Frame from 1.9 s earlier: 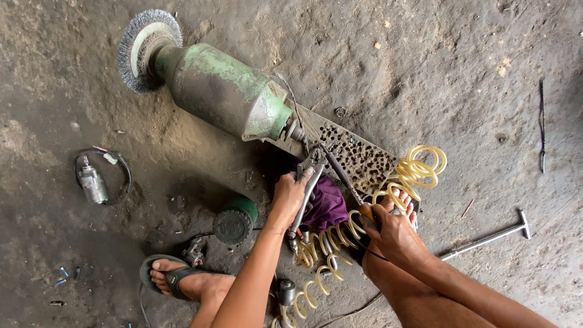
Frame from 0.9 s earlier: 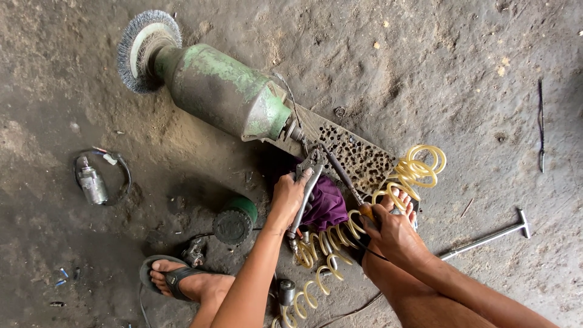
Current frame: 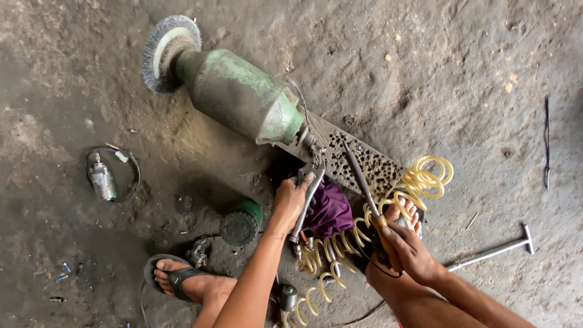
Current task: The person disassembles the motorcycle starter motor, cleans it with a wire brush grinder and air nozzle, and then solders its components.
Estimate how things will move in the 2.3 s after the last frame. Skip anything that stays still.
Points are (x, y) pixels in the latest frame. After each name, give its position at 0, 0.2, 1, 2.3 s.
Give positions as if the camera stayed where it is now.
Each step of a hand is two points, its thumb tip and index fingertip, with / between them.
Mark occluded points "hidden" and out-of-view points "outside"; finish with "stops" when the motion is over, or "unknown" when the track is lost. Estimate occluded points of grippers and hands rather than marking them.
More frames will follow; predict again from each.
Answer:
metal locking pliers: (310, 190) (313, 185) (315, 189) (275, 177)
orange-handled soldering iron: (372, 204) (381, 206) (384, 214) (383, 178)
left hand: (312, 175)/(305, 196) (316, 174)/(311, 191) (318, 173)/(312, 190) (283, 182)/(270, 172)
right hand: (385, 228)/(379, 248) (401, 227)/(383, 239) (387, 247)/(389, 251) (383, 199)/(377, 198)

